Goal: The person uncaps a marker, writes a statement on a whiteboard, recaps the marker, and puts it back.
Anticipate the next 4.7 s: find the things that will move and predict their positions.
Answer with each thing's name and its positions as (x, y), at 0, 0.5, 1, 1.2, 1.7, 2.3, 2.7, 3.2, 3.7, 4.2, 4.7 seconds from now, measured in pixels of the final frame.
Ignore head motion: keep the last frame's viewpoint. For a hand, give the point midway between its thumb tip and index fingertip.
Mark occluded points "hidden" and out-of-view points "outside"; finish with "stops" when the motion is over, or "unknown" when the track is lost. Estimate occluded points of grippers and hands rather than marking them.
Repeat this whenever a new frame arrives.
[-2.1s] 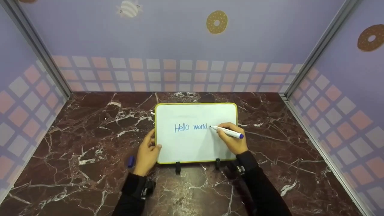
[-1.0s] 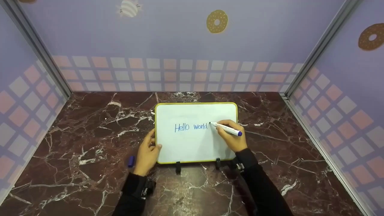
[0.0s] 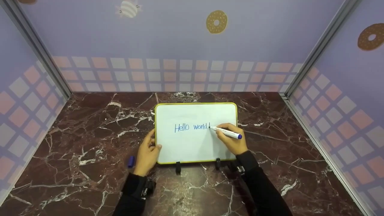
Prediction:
white marker with blue end: (227, 132) (228, 134) (227, 134) (226, 134) (230, 133) (230, 139) (228, 145) (226, 147) stops
left hand: (156, 134) (156, 134) (155, 134) (156, 134) (155, 134) (155, 134) (156, 134) (155, 135) (137, 135) (129, 148) (131, 156)
right hand: (215, 127) (215, 129) (215, 130) (215, 129) (217, 128) (217, 133) (214, 138) (213, 141) stops

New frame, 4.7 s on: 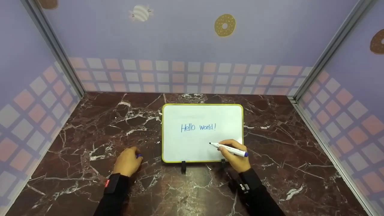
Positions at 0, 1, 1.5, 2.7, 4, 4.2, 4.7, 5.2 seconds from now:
white marker with blue end: (230, 149) (229, 150) (227, 151) (219, 156) (217, 157) (216, 157) (213, 159) (213, 159)
blue marker cap: (139, 156) (154, 144) (177, 147) (191, 153) (195, 155) (194, 155) (192, 156) (190, 156)
left hand: (139, 153) (152, 139) (175, 144) (190, 151) (194, 152) stops
right hand: (217, 143) (216, 145) (214, 146) (205, 152) (202, 154) stops

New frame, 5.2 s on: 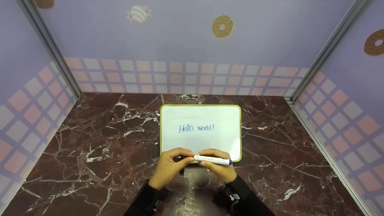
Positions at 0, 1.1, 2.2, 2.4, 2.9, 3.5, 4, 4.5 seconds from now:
white marker with blue end: (211, 160) (206, 155) (207, 157) (208, 155) (230, 139) (258, 136) (258, 142) (255, 144)
blue marker cap: (188, 157) (185, 150) (186, 150) (187, 148) (213, 127) (246, 120) (250, 132) (249, 136)
left hand: (193, 154) (182, 145) (182, 144) (181, 143) (180, 142) (163, 142) (156, 143) (155, 146)
right hand: (198, 156) (202, 154) (202, 156) (204, 153) (227, 138) (254, 132) (257, 140) (255, 144)

